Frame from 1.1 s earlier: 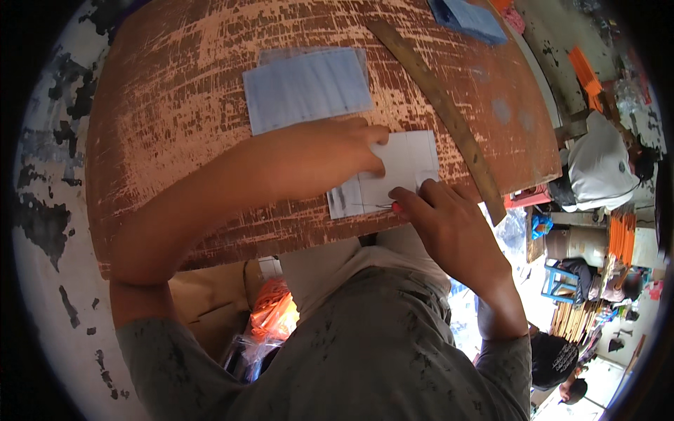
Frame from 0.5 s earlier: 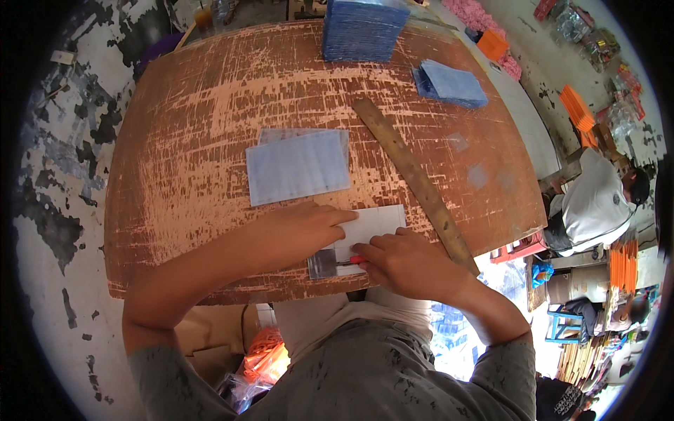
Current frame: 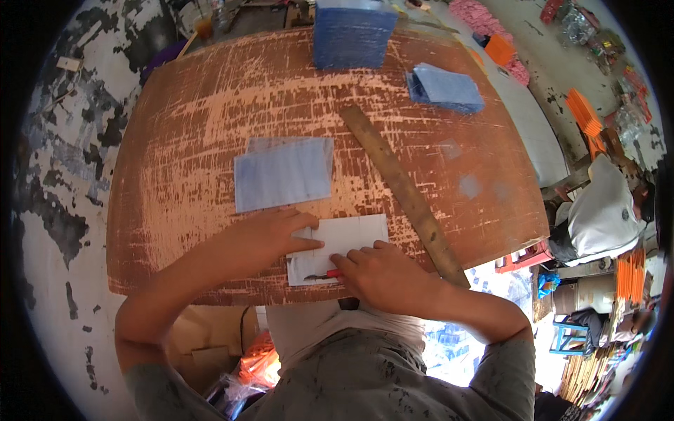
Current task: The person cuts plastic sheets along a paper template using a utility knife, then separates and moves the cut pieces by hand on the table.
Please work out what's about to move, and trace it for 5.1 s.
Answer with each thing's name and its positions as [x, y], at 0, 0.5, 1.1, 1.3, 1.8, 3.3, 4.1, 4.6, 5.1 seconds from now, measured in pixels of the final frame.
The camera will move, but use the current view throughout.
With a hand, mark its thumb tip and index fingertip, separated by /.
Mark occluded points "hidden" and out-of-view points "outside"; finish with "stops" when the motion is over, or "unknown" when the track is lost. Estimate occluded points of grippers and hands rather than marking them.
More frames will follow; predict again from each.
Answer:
red utility knife: [333, 274] [330, 255] [326, 255] [324, 255] [329, 255] [323, 253] [335, 253] stops
left hand: [285, 252]/[319, 245] [296, 245]/[322, 237] stops
right hand: [348, 283]/[339, 261] [347, 264]/[348, 258] [341, 262]/[344, 256] [343, 263]/[342, 255] [359, 264]/[356, 257] [351, 258]/[349, 252] [361, 260]/[360, 254] [365, 260]/[366, 257] [364, 267]/[365, 265]

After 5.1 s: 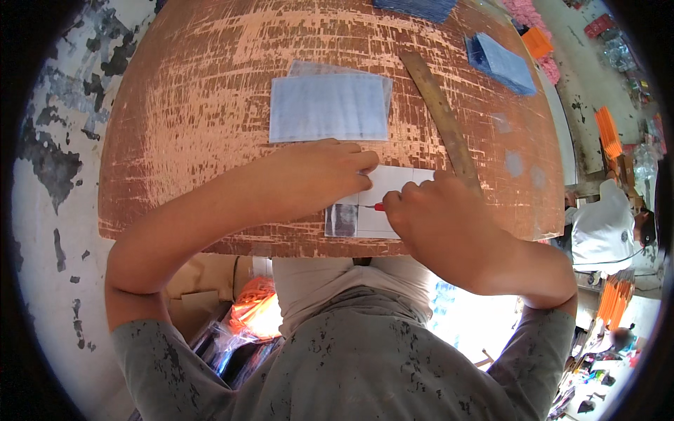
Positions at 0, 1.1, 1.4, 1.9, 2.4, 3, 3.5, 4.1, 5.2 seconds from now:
white T-shaped paper template: [380, 187] [317, 164] [291, 161] [294, 163] [302, 169] [308, 176] [312, 182] [305, 188] [313, 183]
red utility knife: [380, 207] [549, 399] hidden hidden hidden hidden hidden hidden [498, 246]
left hand: [336, 194]/[363, 186] [281, 167]/[282, 141] [260, 170]/[252, 148] [265, 173]/[255, 149] [275, 179]/[266, 154] [280, 188]/[268, 165] [286, 192]/[273, 168] [284, 198]/[270, 173] [307, 192]/[303, 165]
right hand: [411, 227]/[411, 225] [541, 383]/[530, 380] outside outside outside outside outside [559, 412]/outside [483, 254]/[493, 256]

